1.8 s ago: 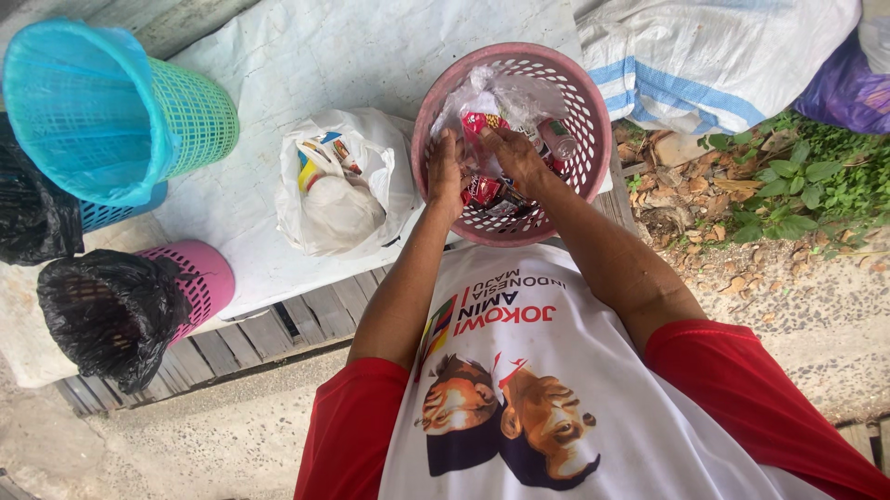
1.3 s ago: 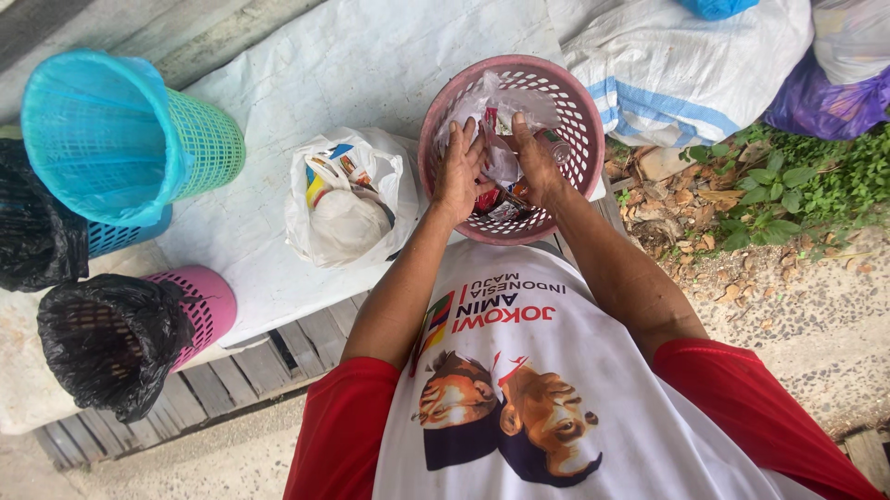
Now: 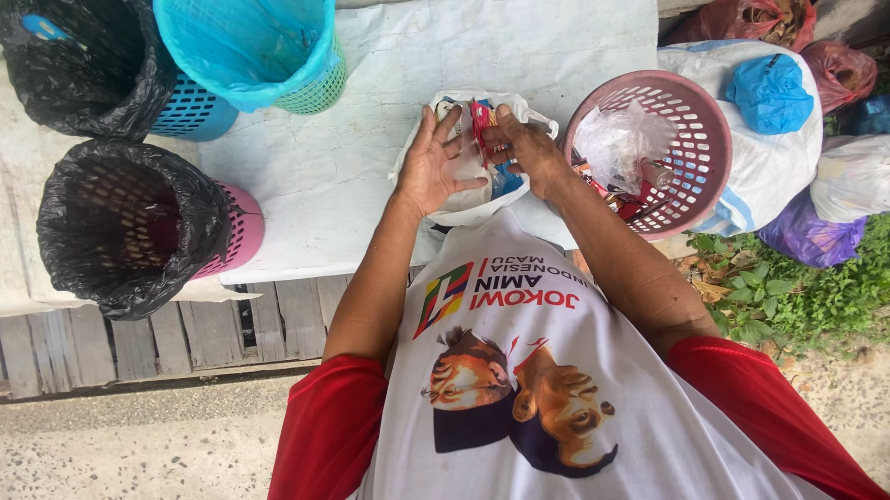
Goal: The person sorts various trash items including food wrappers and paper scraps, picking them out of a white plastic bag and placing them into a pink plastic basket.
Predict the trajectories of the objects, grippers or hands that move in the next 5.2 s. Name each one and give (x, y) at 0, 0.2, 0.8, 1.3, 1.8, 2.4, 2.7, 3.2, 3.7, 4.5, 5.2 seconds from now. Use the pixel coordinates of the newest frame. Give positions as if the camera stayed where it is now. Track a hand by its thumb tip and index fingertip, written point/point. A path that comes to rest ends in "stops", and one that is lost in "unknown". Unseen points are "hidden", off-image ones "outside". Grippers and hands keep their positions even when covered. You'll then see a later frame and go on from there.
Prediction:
red snack wrapper: (483, 128) (472, 148) (467, 125) (473, 136) stops
clear bottle with yellow cap: (654, 174) (654, 174) (654, 174) (654, 174) (654, 174) (647, 175) (637, 171) (658, 157) (614, 168) (508, 158) (459, 162)
white plastic bag: (473, 160) (473, 160) (470, 152) (496, 174) (508, 167) (463, 161) (463, 161) (463, 161) (463, 161) (463, 161) (475, 163)
left hand: (424, 111)/(461, 111) (438, 132)/(452, 139) (474, 163)/(462, 133) (507, 206)/(498, 171) (576, 142)/(569, 126) (620, 142)/(614, 147) (612, 142)/(597, 157) (602, 137)/(588, 150) (599, 166)/(594, 159) (458, 148)/(459, 144) (410, 197)/(409, 179)
right hand: (503, 105)/(484, 136) (498, 122)/(495, 141) (516, 180)/(527, 171) (548, 194)/(556, 186) (673, 179)/(674, 170) (666, 165)/(676, 159) (654, 155)/(651, 152) (650, 159)/(654, 148) (648, 169)/(634, 162) (568, 150)/(563, 143) (492, 180)/(488, 168)

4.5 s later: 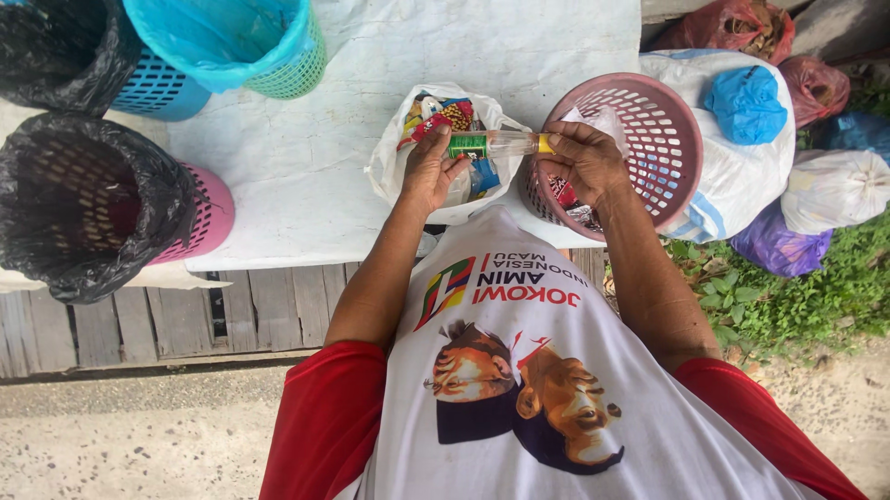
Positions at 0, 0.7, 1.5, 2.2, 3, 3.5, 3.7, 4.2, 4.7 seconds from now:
clear bottle with yellow cap: (494, 143) (448, 143) (429, 164) stops
dark red and silver sachet: (580, 212) (580, 212) (580, 212) (580, 212) (580, 212) (580, 212) (578, 211) (584, 188) (608, 168)
white plastic bag: (448, 153) (461, 151) (457, 150) (465, 150) (441, 138) stops
left hand: (444, 131)/(445, 128) (393, 180)/(392, 162) (401, 175)/(389, 141) (403, 169)/(387, 136) (573, 127)/(575, 134) (572, 130)/(562, 149) (571, 136)/(562, 157) (572, 148)/(564, 159) (585, 150)/(574, 146)
right hand: (553, 137)/(548, 130) (476, 166)/(473, 154) (461, 184)/(444, 163) (509, 123)/(536, 91) (651, 132)/(646, 127) (590, 211)/(591, 188) (578, 213)/(583, 189) (593, 190)/(593, 193) (636, 166)/(635, 162)

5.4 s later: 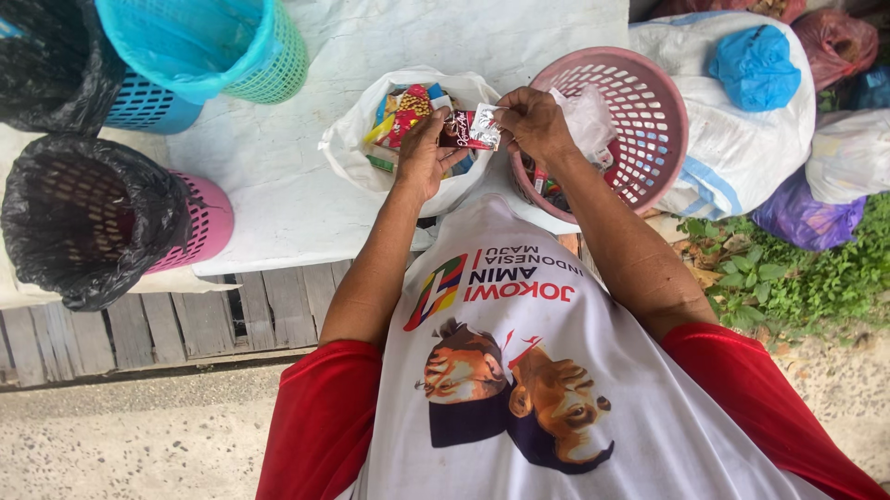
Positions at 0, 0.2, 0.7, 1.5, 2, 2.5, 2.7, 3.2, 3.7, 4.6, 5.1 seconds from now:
dark red and silver sachet: (471, 128) (452, 132) (456, 136) stops
red cigarette box: (540, 178) (540, 178) (540, 178) (548, 165) (552, 163) (586, 100) (540, 86) (442, 133) (463, 141) (466, 154) (466, 154)
left hand: (440, 111)/(450, 109) (420, 122)/(422, 121) (448, 143)/(452, 162) (545, 122)/(541, 139) (534, 119)/(522, 140) (546, 66)/(548, 67) (490, 56)/(507, 50) (393, 99)/(420, 95) (452, 137)/(445, 124) (542, 125)/(540, 137) (537, 132)/(536, 148)
right hand: (497, 114)/(498, 113) (486, 117)/(486, 105) (534, 102)/(529, 97) (587, 147)/(576, 153) (600, 129)/(563, 152) (663, 63)/(594, 90) (615, 46)/(547, 74) (483, 83)/(453, 113) (510, 121)/(509, 115) (572, 191)/(567, 176) (556, 199)/(553, 189)

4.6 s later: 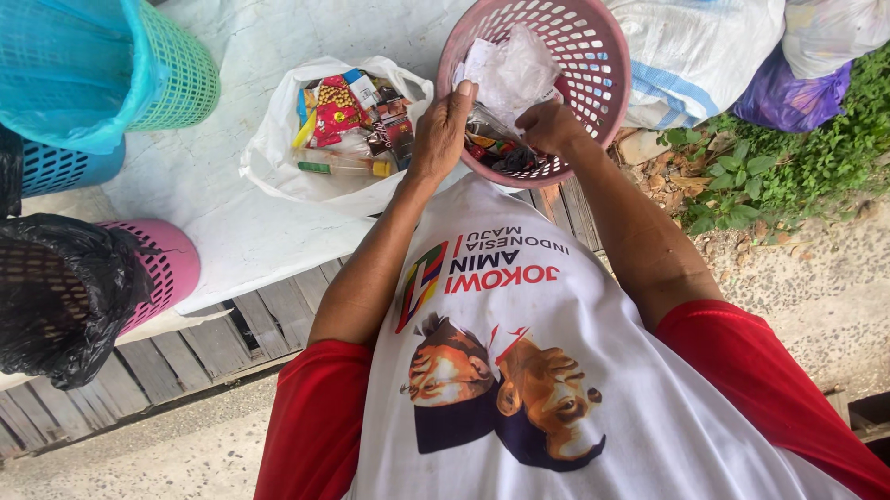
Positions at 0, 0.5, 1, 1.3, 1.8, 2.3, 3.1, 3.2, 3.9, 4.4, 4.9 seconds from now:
black plastic scrap: (512, 157) (500, 154) (515, 123) (531, 87) (549, 75) (481, 62) (339, 96) (336, 116) (368, 94) (382, 93) (353, 99)
white plastic bag: (335, 135) (335, 135) (335, 135) (335, 135) (335, 135) (335, 135) (335, 135) (335, 135) (361, 130) stops
left hand: (466, 86)/(474, 95) (468, 91)/(477, 103) (475, 87)/(478, 94) (515, 104)/(487, 71) (515, 107)/(498, 62) (437, 90)/(432, 63) (302, 129)/(310, 123) (309, 127)/(312, 122) (392, 134)/(376, 98) (375, 101)/(349, 69) (408, 182)/(404, 186)
right hand: (527, 141)/(519, 125) (512, 153)/(508, 142) (531, 90)/(525, 89) (566, 44)/(560, 47) (574, 42)/(572, 49) outside/(509, 2) (374, 76)/(373, 72) (404, 99)/(401, 84) (428, 131)/(431, 98) (432, 159)/(422, 123) (433, 152)/(422, 138)

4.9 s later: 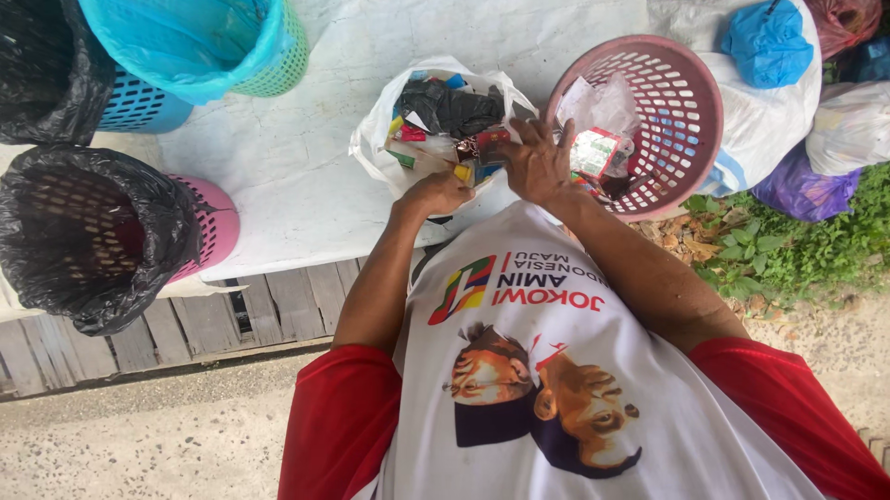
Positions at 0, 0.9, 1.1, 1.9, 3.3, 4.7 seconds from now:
crumpled clear plastic: (609, 108) (609, 108) (609, 108) (564, 118) (440, 130) (452, 150)
red-edged white sachet: (592, 151) (582, 151) (580, 157) (582, 162) (582, 162) (564, 164)
white plastic bag: (439, 139) (422, 135) stops
left hand: (472, 191)/(463, 195) (561, 115)/(546, 127) (557, 113)/(539, 126) (556, 113)/(534, 129) (421, 151)/(385, 121) (569, 118)/(559, 125)
right hand: (509, 166)/(502, 151) (586, 153)/(593, 146) (584, 160)/(586, 157) (581, 123)/(580, 119) (481, 128)/(481, 116) (579, 166)/(584, 151)

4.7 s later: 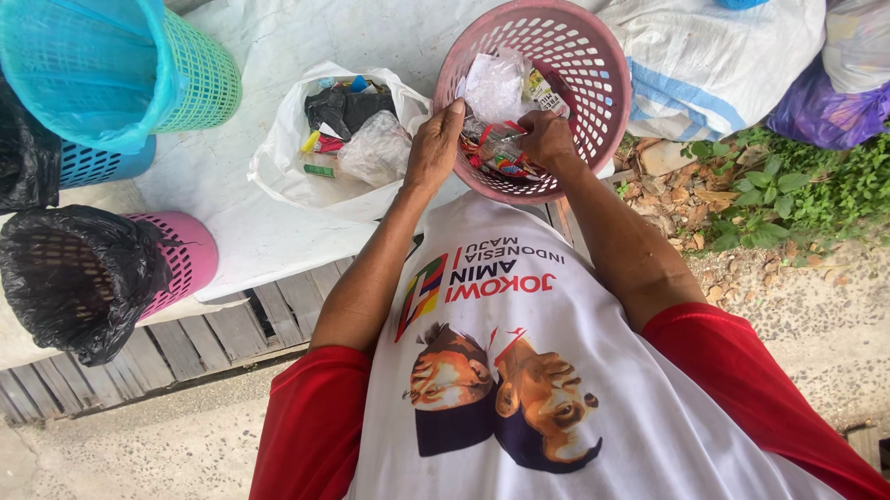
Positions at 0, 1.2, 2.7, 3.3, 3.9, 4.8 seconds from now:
red-edged white sachet: (502, 143) (373, 129) (351, 149) (351, 149) (351, 149) hidden
white printed food wrapper: (512, 165) (512, 165) (512, 165) (500, 154) (523, 154) (404, 153)
left hand: (459, 103)/(464, 109) (303, 145)/(326, 141) (400, 124)/(433, 123) (455, 110)/(475, 117) (442, 110)/(463, 117) (322, 143)/(363, 136)
right hand: (519, 142)/(522, 125) (391, 125)/(389, 119) (514, 95)/(508, 95) (526, 168)/(521, 159) (533, 153)/(534, 147) (417, 146)/(411, 134)

